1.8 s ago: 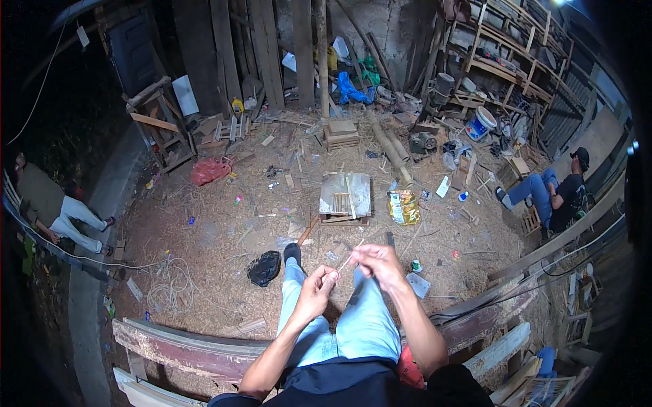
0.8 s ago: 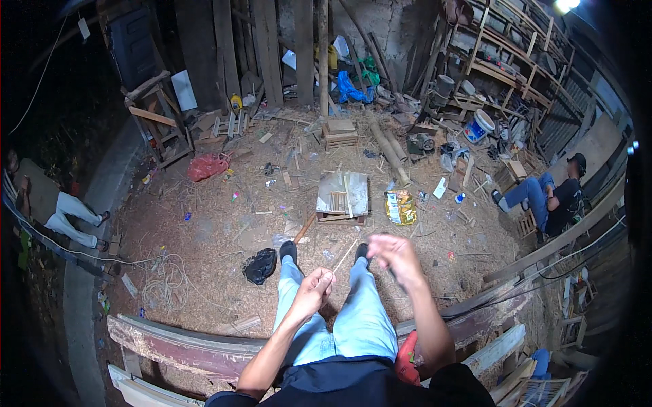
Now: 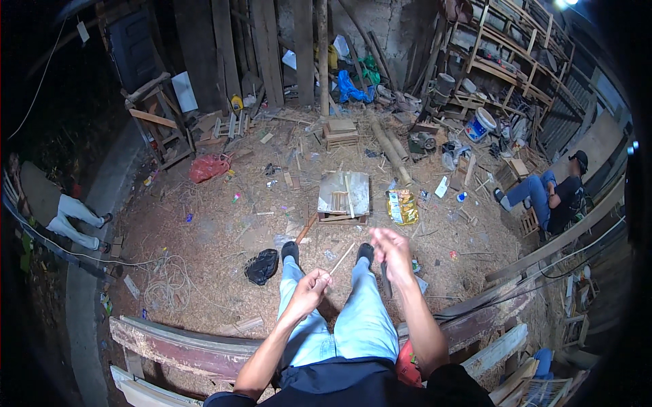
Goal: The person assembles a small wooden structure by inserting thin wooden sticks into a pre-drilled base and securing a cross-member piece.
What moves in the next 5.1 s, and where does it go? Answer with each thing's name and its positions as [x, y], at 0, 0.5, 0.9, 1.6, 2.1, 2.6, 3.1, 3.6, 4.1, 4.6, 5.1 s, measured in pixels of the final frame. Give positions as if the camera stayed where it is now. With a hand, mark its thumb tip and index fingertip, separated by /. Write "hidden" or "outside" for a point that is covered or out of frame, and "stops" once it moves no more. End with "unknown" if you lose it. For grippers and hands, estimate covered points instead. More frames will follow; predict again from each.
thin wooden stick: [341, 259] [351, 250] [341, 242] [340, 212] hidden hidden hidden [371, 165] [372, 170] [372, 174] [358, 180]
black-handled knife: [384, 272] [364, 272] [363, 266] [357, 203] [351, 199] [351, 199] [351, 199] [351, 199] hidden hidden hidden
small wooden frame with spindles: [340, 201] [340, 201] [340, 201] [340, 201] [339, 202] [331, 201] [324, 203] [321, 215] [313, 235] [305, 244] [312, 237]
left hand: [329, 275]/[332, 282] [339, 259]/[339, 264] [336, 253]/[337, 254] [339, 215]/[338, 216] [336, 207]/[332, 207] [323, 205]/[321, 206] [317, 205]/[317, 203] [315, 215]/[314, 211] [312, 236]/[311, 223] [313, 243]/[307, 224] [319, 241]/[312, 222]
right hand: [376, 232]/[370, 231] [348, 255]/[347, 254] [364, 256]/[362, 254] [356, 206]/[357, 204] [349, 207]/[348, 210] [350, 210]/[349, 214] [363, 223]/[363, 224] [357, 183]/[359, 177] [346, 199]/[349, 191] [344, 205]/[346, 196] [337, 215]/[341, 209]

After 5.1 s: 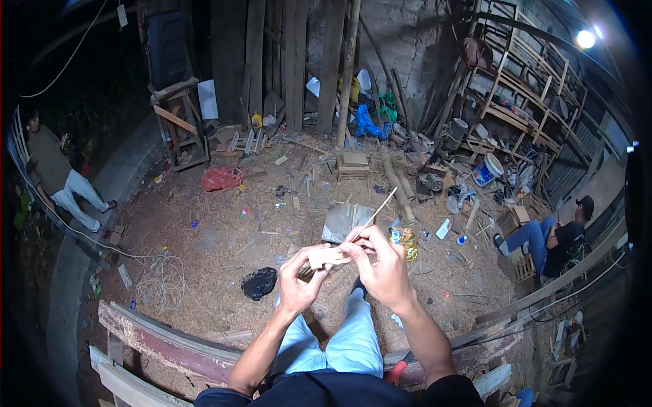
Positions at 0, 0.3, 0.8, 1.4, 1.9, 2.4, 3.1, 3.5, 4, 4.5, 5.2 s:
thin wooden stick: [372, 218] [382, 216] [358, 212] [348, 220] [331, 218] [317, 234] [335, 220] [337, 216] stops
small wooden frame with spindles: [325, 261] [326, 258] [334, 274] [338, 287] [329, 271] [322, 254] [334, 238] [335, 232] [340, 227] stops
left hand: [328, 266]/[325, 249] [330, 265]/[325, 246] [333, 259]/[333, 251] [334, 258]/[336, 252] [325, 248]/[321, 241] [312, 234]/[308, 226] [328, 270]/[321, 244] [329, 274]/[320, 249] [331, 272]/[323, 244] stops
right hand: [350, 246]/[354, 241] [354, 242]/[358, 238] [344, 244]/[348, 231] [340, 236]/[345, 241] [334, 256]/[338, 253] [327, 269]/[328, 264] [332, 252]/[332, 248] [333, 252]/[334, 246] [337, 257]/[336, 254] stops

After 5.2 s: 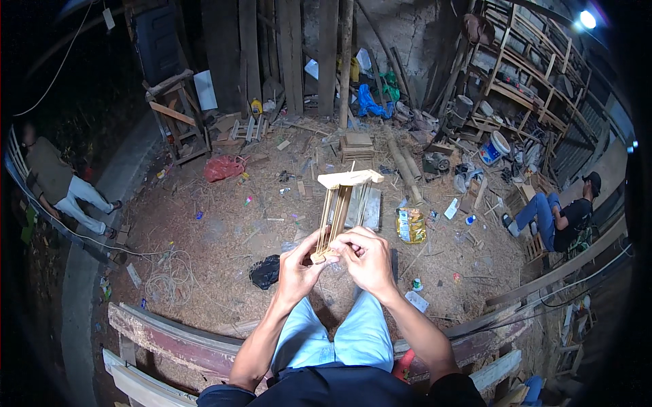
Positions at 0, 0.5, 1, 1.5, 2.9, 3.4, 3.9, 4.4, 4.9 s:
thin wooden stick: [342, 203] [344, 204] [344, 202] [345, 194] [337, 199] [343, 205] [338, 198] [334, 200] [322, 201]
small wooden frame with spindles: [340, 212] [342, 212] [342, 210] [341, 204] [334, 205] [340, 210] [334, 203] [331, 204] [326, 203]
left hand: [337, 259]/[325, 229] [339, 260]/[326, 228] [338, 259]/[325, 226] [326, 249]/[322, 230] [317, 251]/[318, 239] [323, 254]/[323, 237] [323, 248]/[321, 232] [320, 250]/[317, 233] [311, 244]/[309, 230]
right hand: [338, 245]/[339, 239] [338, 245]/[340, 240] [339, 245]/[338, 241] [340, 239]/[339, 237] [335, 241]/[335, 242] [336, 246]/[340, 250] [336, 233]/[337, 238] [331, 235]/[334, 240] [348, 235]/[350, 222]

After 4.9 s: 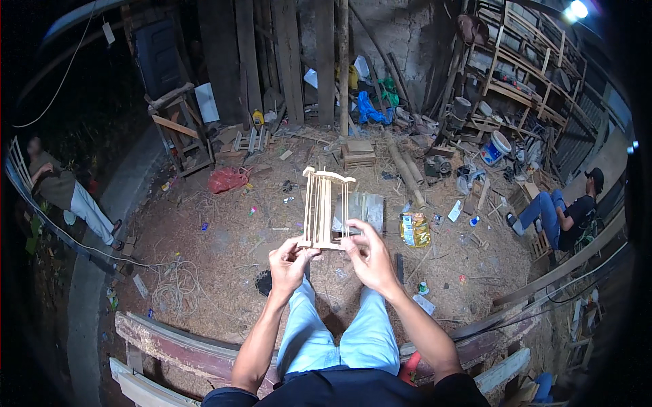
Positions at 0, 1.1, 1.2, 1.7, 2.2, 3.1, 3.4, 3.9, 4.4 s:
thin wooden stick: [322, 208] [325, 195] [327, 194] [327, 196] [321, 195] [321, 197] [319, 198] stops
small wooden frame with spindles: [326, 210] [332, 199] [336, 198] [336, 199] [332, 197] [329, 199] stops

